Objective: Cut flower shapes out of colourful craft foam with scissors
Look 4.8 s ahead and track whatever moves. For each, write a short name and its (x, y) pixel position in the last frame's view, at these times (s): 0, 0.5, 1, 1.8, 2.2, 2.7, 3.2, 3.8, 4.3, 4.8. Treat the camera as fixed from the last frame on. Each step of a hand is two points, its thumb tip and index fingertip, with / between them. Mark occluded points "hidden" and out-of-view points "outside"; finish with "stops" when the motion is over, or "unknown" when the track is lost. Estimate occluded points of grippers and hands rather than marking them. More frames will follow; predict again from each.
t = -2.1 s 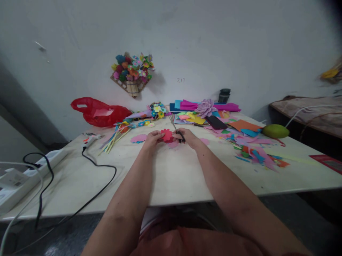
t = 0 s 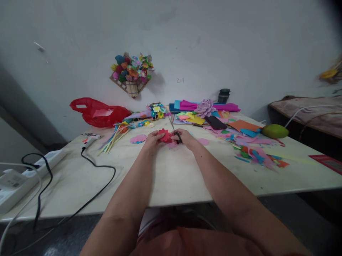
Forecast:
right hand: (170, 138)/(172, 134) (169, 140)/(172, 142) stops

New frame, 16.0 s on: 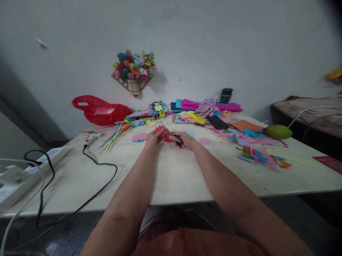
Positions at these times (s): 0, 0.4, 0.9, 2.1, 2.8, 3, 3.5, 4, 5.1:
red foam flower: (161, 132) (161, 132) (162, 133) (170, 138) (171, 134) (171, 135) (171, 134) (169, 134) (165, 132)
black-handled scissors: (172, 134) (170, 134) (175, 132) (178, 130) (181, 128) (181, 129) (181, 129) (179, 129) (182, 130)
left hand: (165, 129)/(163, 129) (165, 129)/(163, 129) (167, 130)/(165, 132) (176, 140)/(175, 133) (155, 121)/(166, 131) (169, 130)/(168, 133) (171, 134)/(171, 136) (172, 135)/(170, 136) (168, 133)/(168, 134)
right hand: (168, 137)/(168, 139) (167, 138)/(168, 139) (171, 135)/(175, 138) (172, 135)/(174, 130) (177, 131)/(179, 126) (176, 131)/(178, 126) (176, 130)/(178, 126) (173, 131)/(176, 126) (178, 132)/(179, 133)

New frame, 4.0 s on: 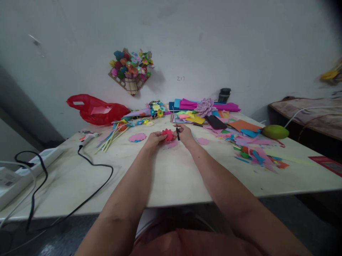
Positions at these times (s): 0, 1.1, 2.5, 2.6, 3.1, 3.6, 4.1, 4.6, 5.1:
red foam flower: (167, 134) (163, 132) (161, 135) stops
black-handled scissors: (177, 129) (180, 130) (179, 138) (179, 138) (178, 138) stops
left hand: (170, 135)/(168, 136) (166, 133)/(166, 134) (161, 132)/(159, 133) (161, 132)/(158, 133) stops
right hand: (171, 131)/(174, 126) (176, 132)/(177, 133) (176, 142)/(180, 144) (176, 142)/(180, 144) (176, 144)/(179, 145) (177, 145)/(178, 146) (177, 146)/(178, 147) (176, 148)/(175, 147) (177, 147)/(178, 147)

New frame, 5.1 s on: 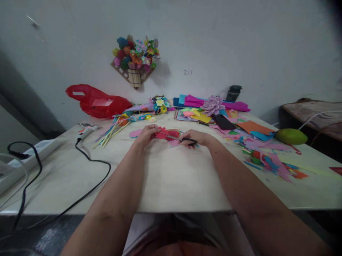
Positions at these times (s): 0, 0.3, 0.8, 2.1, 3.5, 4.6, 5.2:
red foam flower: (161, 133) (161, 133) (162, 134) (163, 134) (163, 132) (166, 127) (171, 128)
black-handled scissors: (181, 139) (181, 139) (180, 140) (179, 140) (178, 139) (183, 123) (183, 124)
left hand: (162, 130)/(158, 130) (162, 130)/(158, 130) (162, 131)/(159, 131) (164, 131)/(160, 132) (164, 129)/(161, 130) (166, 124)/(164, 125) (171, 125)/(168, 127)
right hand: (179, 146)/(181, 146) (180, 146)/(179, 146) (179, 147)/(177, 146) (178, 147)/(176, 146) (177, 146)/(176, 144) (175, 127)/(178, 123) (175, 126)/(180, 122)

